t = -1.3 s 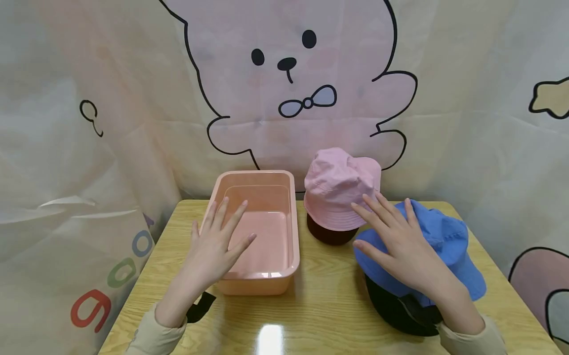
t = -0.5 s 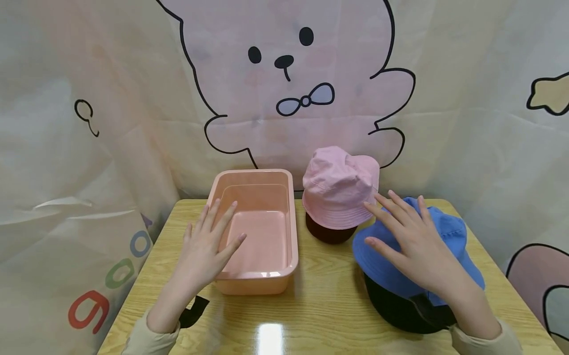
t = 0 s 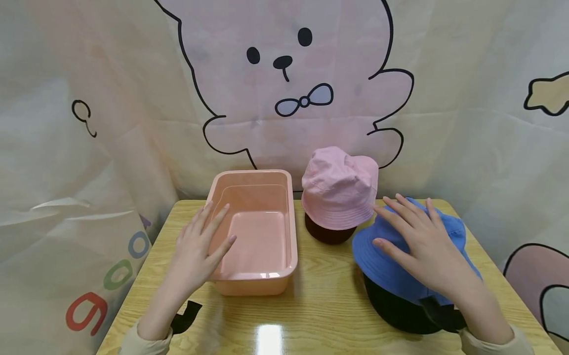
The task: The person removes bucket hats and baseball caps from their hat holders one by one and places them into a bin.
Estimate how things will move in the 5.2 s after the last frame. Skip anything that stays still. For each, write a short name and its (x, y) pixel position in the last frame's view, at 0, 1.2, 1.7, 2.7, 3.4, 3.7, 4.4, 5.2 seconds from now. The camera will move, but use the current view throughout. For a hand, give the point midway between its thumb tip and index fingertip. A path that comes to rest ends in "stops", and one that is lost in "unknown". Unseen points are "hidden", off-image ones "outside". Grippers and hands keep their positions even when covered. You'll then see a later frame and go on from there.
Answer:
left hand: (235, 223) (202, 229) (197, 231) (192, 238) (194, 241) stops
right hand: (379, 227) (405, 234) (412, 236) (417, 239) (417, 238) (415, 238) (421, 238) (421, 234)

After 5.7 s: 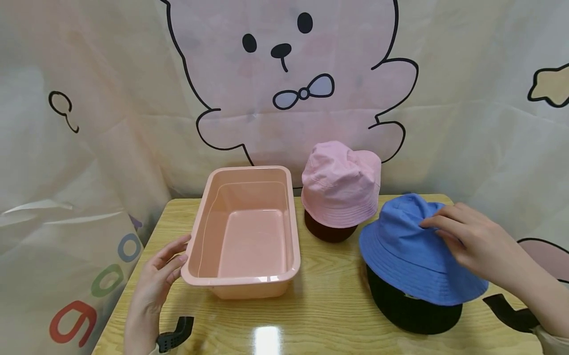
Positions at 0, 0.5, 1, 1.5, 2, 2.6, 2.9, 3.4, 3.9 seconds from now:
blue bucket hat: (419, 249) (421, 247) (423, 242) (428, 233) (434, 219) (443, 202) (449, 197) (454, 188) (450, 180)
right hand: (436, 230) (443, 224) (447, 218) (455, 206) (467, 194) (483, 175) (491, 169) (503, 157) (501, 147)

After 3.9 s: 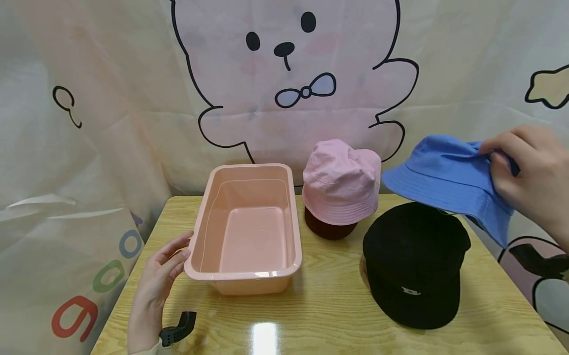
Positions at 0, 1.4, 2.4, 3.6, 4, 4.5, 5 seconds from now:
blue bucket hat: (449, 179) (407, 171) (357, 167) (290, 172) (266, 181) (247, 188) (245, 195)
right hand: (499, 148) (446, 135) (394, 122) (319, 127) (293, 139) (272, 149) (265, 160)

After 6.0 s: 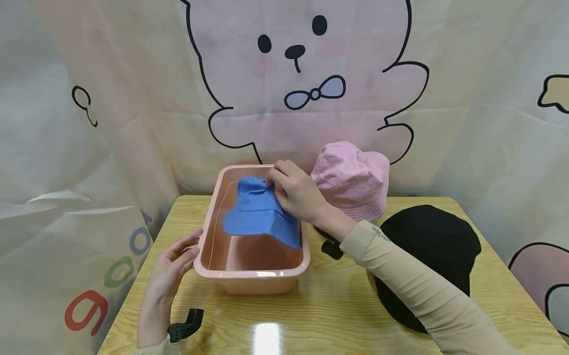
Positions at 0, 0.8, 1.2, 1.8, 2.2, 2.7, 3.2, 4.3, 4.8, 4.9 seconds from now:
blue bucket hat: (261, 213) (263, 233) (264, 242) (264, 244) (262, 242) (262, 241) (260, 238) stops
right hand: (276, 183) (271, 202) (269, 213) (263, 222) (261, 218) (259, 237) (263, 241) (286, 235) (301, 237) (306, 237)

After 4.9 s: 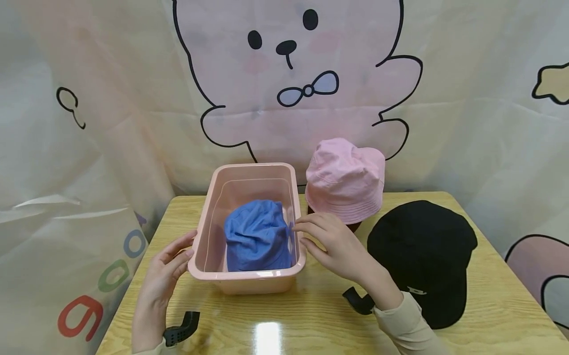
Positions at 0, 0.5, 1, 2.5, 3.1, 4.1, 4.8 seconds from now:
black baseball cap: (422, 261) (422, 261) (422, 261) (422, 261) (422, 261) (411, 253) (409, 251)
right hand: (301, 237) (325, 245) (364, 247) (420, 245) (426, 246) (438, 250) (449, 237)

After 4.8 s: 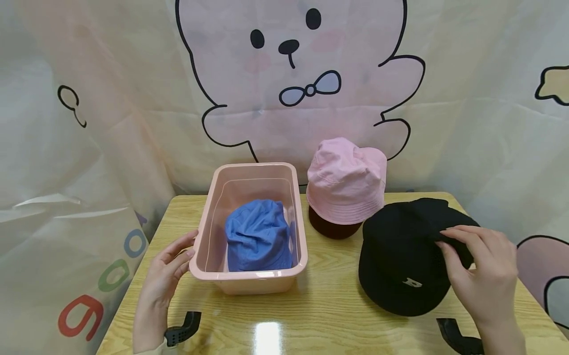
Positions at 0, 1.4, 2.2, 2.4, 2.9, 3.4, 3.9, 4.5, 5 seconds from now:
black baseball cap: (413, 253) (428, 245) (400, 235) (389, 233) (362, 226) (346, 223) (322, 217) (296, 209) (270, 204)
right hand: (451, 238) (468, 202) (441, 191) (427, 187) (400, 181) (376, 171) (351, 163) (320, 154) (284, 151)

